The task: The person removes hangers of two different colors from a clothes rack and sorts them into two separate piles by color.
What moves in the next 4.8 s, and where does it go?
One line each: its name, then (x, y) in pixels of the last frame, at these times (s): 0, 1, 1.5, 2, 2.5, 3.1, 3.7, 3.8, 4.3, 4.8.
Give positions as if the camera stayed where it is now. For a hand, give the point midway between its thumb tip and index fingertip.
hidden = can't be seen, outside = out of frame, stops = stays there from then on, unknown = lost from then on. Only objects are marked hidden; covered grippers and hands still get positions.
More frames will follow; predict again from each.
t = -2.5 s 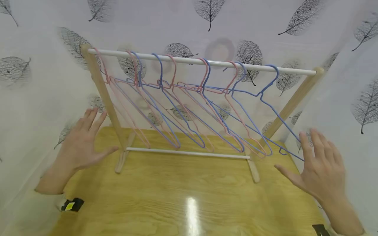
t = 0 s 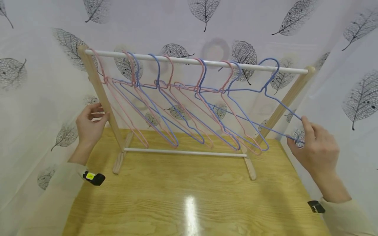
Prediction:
blue wire hanger: (259, 110) (293, 124) (286, 145) (262, 167) (242, 183) (243, 188) (245, 189) stops
right hand: (299, 127) (341, 146) (332, 166) (303, 182) (281, 192) (279, 194) (280, 196) (281, 194) (280, 172) (271, 149)

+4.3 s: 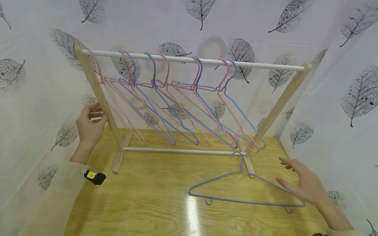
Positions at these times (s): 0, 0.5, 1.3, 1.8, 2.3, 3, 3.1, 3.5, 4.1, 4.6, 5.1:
light blue wire hanger: (225, 109) (225, 109) (225, 109) (226, 110) (228, 109) (248, 108) (252, 109) (265, 127) (269, 155) (261, 176) (250, 193)
right hand: (278, 170) (269, 146) (243, 110) (233, 102) (235, 101) (263, 100) (268, 102) (283, 120) (286, 147) (275, 168) (263, 183)

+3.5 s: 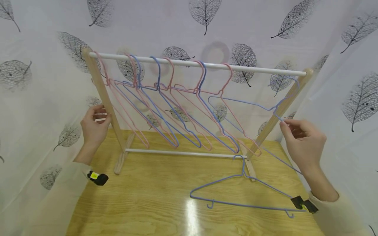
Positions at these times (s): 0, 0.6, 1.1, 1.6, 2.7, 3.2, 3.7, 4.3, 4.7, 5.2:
light blue wire hanger: (266, 130) (270, 157) (263, 179) (251, 195) (243, 189) stops
right hand: (284, 123) (287, 150) (276, 171) (264, 185) (250, 177) (250, 171) (261, 159) (260, 127) (247, 103) (231, 89)

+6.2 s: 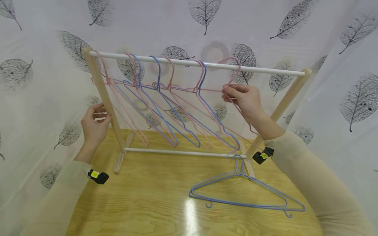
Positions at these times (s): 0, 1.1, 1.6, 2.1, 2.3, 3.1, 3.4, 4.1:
pink wire hanger: (223, 108) (253, 127) (251, 144) (239, 162) (232, 168) (199, 188) (188, 194) (159, 199)
right hand: (224, 87) (261, 103) (258, 123) (247, 143) (241, 150) (203, 170) (189, 175) (160, 180)

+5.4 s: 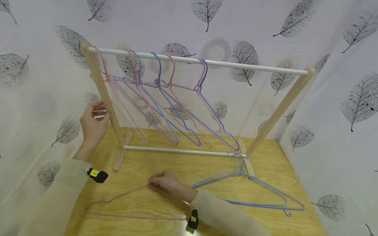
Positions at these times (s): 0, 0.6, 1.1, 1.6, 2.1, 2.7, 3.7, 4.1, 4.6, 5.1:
blue notched wire hanger: (201, 111) (201, 111) (201, 111) (201, 111) (201, 111) (201, 111) (201, 111) (202, 111) (209, 110) (221, 106)
right hand: (147, 182) (159, 174) (174, 170) (198, 170) (223, 155) (226, 111) (201, 91) (199, 92) (210, 89) (226, 87)

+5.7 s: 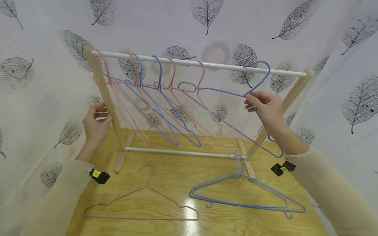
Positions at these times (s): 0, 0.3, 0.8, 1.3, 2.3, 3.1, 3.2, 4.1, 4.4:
blue notched wire hanger: (239, 115) (246, 119) (248, 133) (248, 148) (239, 179) (240, 189) stops
right hand: (246, 96) (254, 100) (256, 118) (253, 132) (242, 164) (240, 173) (241, 173) (245, 154) (243, 143)

